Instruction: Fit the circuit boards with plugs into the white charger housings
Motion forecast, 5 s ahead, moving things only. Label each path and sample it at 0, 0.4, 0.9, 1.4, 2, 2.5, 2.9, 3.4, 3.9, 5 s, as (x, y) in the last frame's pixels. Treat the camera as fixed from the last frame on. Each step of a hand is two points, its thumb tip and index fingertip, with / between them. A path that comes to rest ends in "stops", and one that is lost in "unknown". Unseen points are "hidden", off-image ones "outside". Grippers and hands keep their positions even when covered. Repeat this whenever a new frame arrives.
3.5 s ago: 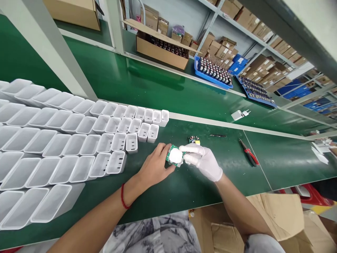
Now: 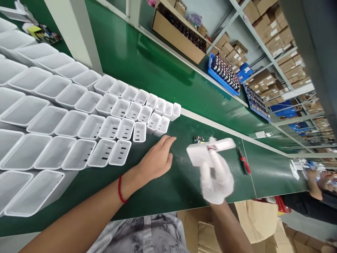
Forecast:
white charger housing: (198, 155) (172, 154) (182, 153) (202, 140) (206, 104) (211, 97) (254, 118) stops
white charger housing: (163, 126) (163, 126) (163, 126) (163, 126) (163, 126) (169, 135) (173, 135) (173, 146) (172, 148) (173, 145)
circuit board with plug: (212, 148) (176, 150) (186, 149) (199, 128) (215, 97) (217, 90) (260, 114) stops
circuit board with plug: (199, 140) (199, 140) (199, 140) (199, 140) (199, 140) (199, 140) (199, 142) (200, 142) (189, 137) (195, 128)
circuit board with plug: (41, 34) (41, 34) (41, 34) (41, 34) (41, 34) (41, 34) (41, 34) (41, 34) (41, 34) (201, 91)
left hand: (166, 152)/(175, 139) (162, 147)/(171, 138) (162, 147)/(170, 138) (163, 147)/(171, 139) (165, 144)/(170, 131) (172, 144)/(172, 142) (171, 150)/(178, 131) (175, 154)/(175, 132) (175, 155)/(175, 136) (173, 153)/(175, 134)
right hand: (200, 161)/(208, 150) (181, 160)/(182, 147) (182, 164)/(186, 149) (209, 141)/(197, 139) (207, 108)/(213, 104) (201, 112)/(207, 111) (195, 148)/(200, 141) (197, 152)/(195, 134) (195, 137)/(191, 131) (189, 101)/(197, 85)

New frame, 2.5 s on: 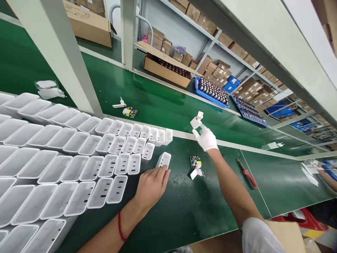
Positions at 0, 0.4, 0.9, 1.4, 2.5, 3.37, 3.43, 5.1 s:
white charger housing: (195, 123) (244, 145) stops
white charger housing: (164, 161) (168, 161) (169, 171) (169, 174) (168, 171) (170, 178) (171, 175) (174, 180)
circuit board with plug: (199, 117) (256, 138) stops
circuit board with plug: (196, 163) (196, 162) (193, 165) (184, 159) (189, 148) stops
circuit board with plug: (130, 112) (130, 112) (130, 112) (130, 112) (184, 122) (191, 178) (192, 178) hidden
left hand: (167, 171)/(168, 169) (167, 176)/(171, 158) (172, 179)/(170, 157) (172, 181)/(170, 161) (169, 179)/(169, 160) (176, 185)/(174, 164) (175, 185)/(175, 162) (177, 187)/(180, 171)
right hand: (193, 132)/(200, 129) (193, 169)/(198, 160) (192, 176)/(189, 156) (189, 159)/(186, 152) (179, 126)/(184, 111) (194, 190)/(195, 168) (194, 190)/(196, 164) unknown

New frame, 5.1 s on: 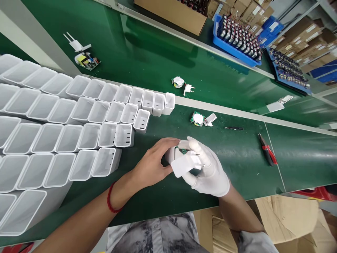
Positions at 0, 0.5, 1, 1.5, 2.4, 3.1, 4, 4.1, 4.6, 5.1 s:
white charger housing: (174, 155) (170, 153) (170, 151) (177, 146) (185, 144) (216, 85) (277, 104) stops
circuit board with plug: hidden (173, 146) (170, 146) (179, 149) (192, 136) (227, 76) (286, 98) stops
circuit board with plug: (178, 82) (178, 82) (178, 82) (178, 82) (178, 82) (178, 82) (279, 88) (293, 85) outside hidden
circuit board with plug: (86, 61) (86, 61) (86, 61) (86, 61) (86, 61) (86, 61) (200, 87) (199, 86) (213, 84) (230, 137)
left hand: (177, 162)/(181, 145) (173, 157)/(170, 137) (168, 154)/(173, 138) (168, 154)/(168, 133) (160, 147)/(166, 133) (161, 147)/(168, 136) (199, 95)/(193, 82) (200, 94)/(195, 81) (213, 94)/(209, 87) (216, 142)/(221, 118)

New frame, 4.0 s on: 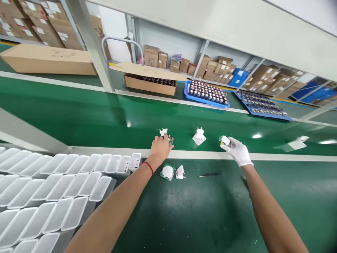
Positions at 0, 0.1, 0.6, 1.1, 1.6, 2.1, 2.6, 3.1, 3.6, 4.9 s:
white charger housing: (135, 162) (135, 162) (135, 162) (135, 162) (135, 162) (133, 165) (130, 217) (135, 220) (134, 228) (137, 230)
circuit board with plug: (225, 141) (226, 145) (244, 220) hidden hidden hidden outside (122, 234) (135, 232) (133, 232)
circuit board with plug: (168, 140) (168, 139) (177, 137) (178, 193) (172, 211) (173, 204) stops
left hand: (170, 146)/(164, 135) (171, 144)/(167, 133) (183, 143)/(179, 137) (180, 204)/(183, 174) (167, 220)/(163, 199) (141, 191)/(142, 186) outside/(130, 203) (135, 233)/(135, 209) (137, 237)/(137, 213) (135, 235)/(137, 214)
right hand: (219, 144)/(225, 137) (220, 150)/(222, 141) (227, 211)/(221, 172) (227, 197)/(220, 166) (171, 208)/(173, 176) (158, 222)/(167, 184) (138, 241)/(137, 205) (132, 243)/(131, 212) (135, 246)/(138, 220) (137, 237)/(140, 232)

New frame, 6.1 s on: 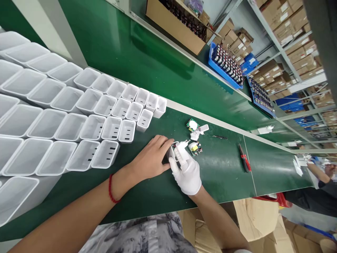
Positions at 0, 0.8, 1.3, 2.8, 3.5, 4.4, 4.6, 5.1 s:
white charger housing: (173, 153) (156, 165) (163, 161) (196, 92) (235, 107) stops
white charger housing: (144, 119) (144, 119) (144, 119) (144, 119) (170, 138) (169, 154) (169, 153) (163, 149)
circuit board with plug: (178, 150) (153, 169) (166, 161) (200, 82) (240, 99) stops
circuit board with plug: (195, 148) (195, 148) (195, 148) (195, 148) (201, 152) (180, 151) (181, 151) (192, 138)
left hand: (170, 160)/(176, 143) (166, 140)/(169, 141) (168, 145)/(171, 151) (164, 143)/(168, 134) (168, 149)/(177, 141) (174, 156)/(182, 149) (178, 158)/(183, 140) (163, 156)/(172, 134)
right hand: (174, 158)/(174, 146) (188, 164)/(189, 149) (177, 153)/(172, 147) (198, 94)/(205, 88) (194, 156)/(195, 142) (176, 166)/(180, 142) (180, 165)/(183, 142) (194, 150)/(200, 129)

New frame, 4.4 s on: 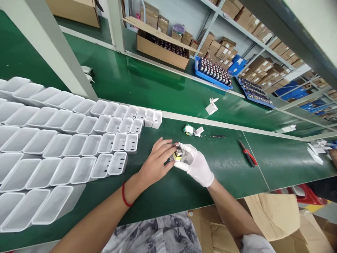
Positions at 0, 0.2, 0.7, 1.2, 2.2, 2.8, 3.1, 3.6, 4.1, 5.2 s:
circuit board with plug: (178, 153) (178, 152) (186, 139) (187, 145) (181, 153) (181, 154) (180, 153) (180, 153) (175, 153) (173, 151)
left hand: (174, 158)/(179, 150) (176, 159)/(177, 142) (165, 160)/(170, 140) (170, 161)/(161, 154) (172, 159)/(179, 146) (171, 159)/(178, 146) (173, 159)/(178, 146) (173, 160)/(178, 146) (175, 160)/(173, 146) (176, 161)/(174, 143)
right hand: (176, 165)/(177, 145) (179, 164)/(179, 144) (189, 149)/(192, 131) (188, 156)/(190, 137) (180, 160)/(182, 149) (180, 160)/(180, 150) (180, 160)/(181, 149) (179, 161)/(181, 150) (179, 160)/(182, 140) (173, 156)/(170, 154)

